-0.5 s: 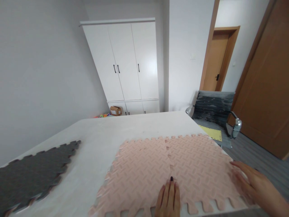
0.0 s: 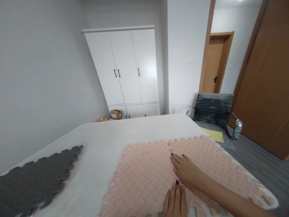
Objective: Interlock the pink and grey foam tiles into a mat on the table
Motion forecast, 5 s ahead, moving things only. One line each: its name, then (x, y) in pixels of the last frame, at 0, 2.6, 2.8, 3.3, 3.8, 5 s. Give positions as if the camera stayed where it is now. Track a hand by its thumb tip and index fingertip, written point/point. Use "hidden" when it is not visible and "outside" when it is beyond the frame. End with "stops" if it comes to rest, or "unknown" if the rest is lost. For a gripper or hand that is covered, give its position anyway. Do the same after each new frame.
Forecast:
grey foam tile: (38, 177) (104, 125) (163, 118) (186, 129) (185, 127) (184, 127)
left hand: (180, 199)/(184, 188) (108, 138)/(106, 138) (148, 133)/(147, 133) (171, 139)/(168, 136) (175, 140)/(172, 136) (182, 147)/(182, 139)
right hand: (175, 169)/(170, 159) (220, 171)/(216, 160) (221, 171)/(216, 160) (223, 171)/(217, 161) (213, 145)/(209, 138) (205, 142)/(204, 135)

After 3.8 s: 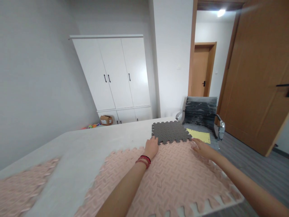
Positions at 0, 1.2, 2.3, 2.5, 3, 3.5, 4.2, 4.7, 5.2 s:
pink foam tile: (23, 187) (23, 187) (23, 187) (23, 187) (23, 187) (23, 187) (23, 187) (73, 144) (90, 129)
left hand: (159, 145)/(157, 141) (166, 152)/(166, 144) (169, 151)/(167, 145) (169, 151)/(167, 145) (172, 149)/(170, 143) (172, 150)/(170, 145) unknown
right hand: (193, 148)/(191, 140) (188, 145)/(188, 138) (187, 142)/(185, 136) (184, 143)/(182, 139) (182, 143)/(178, 140) (182, 144)/(176, 140) (183, 145)/(177, 141) (185, 146)/(178, 141) (186, 146)/(179, 141)

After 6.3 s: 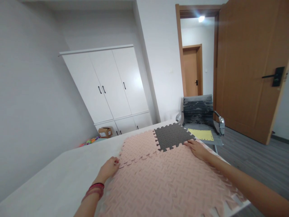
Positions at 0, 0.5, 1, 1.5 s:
left hand: (119, 163)/(118, 163) (124, 171)/(129, 161) (132, 170)/(130, 166) (139, 168)/(135, 162)
right hand: (192, 148)/(185, 143) (192, 148)/(185, 144) (186, 148)/(182, 146) (145, 165)/(146, 157)

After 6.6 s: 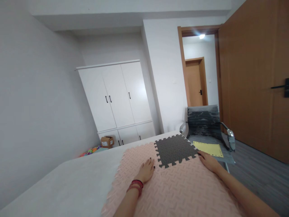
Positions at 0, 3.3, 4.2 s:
pink foam tile: (194, 189) (194, 189) (191, 178)
grey foam tile: (175, 149) (175, 149) (167, 137)
left hand: (155, 167)/(153, 159) outside outside
right hand: (200, 156)/(198, 152) outside/(266, 202) (202, 213)/(210, 179)

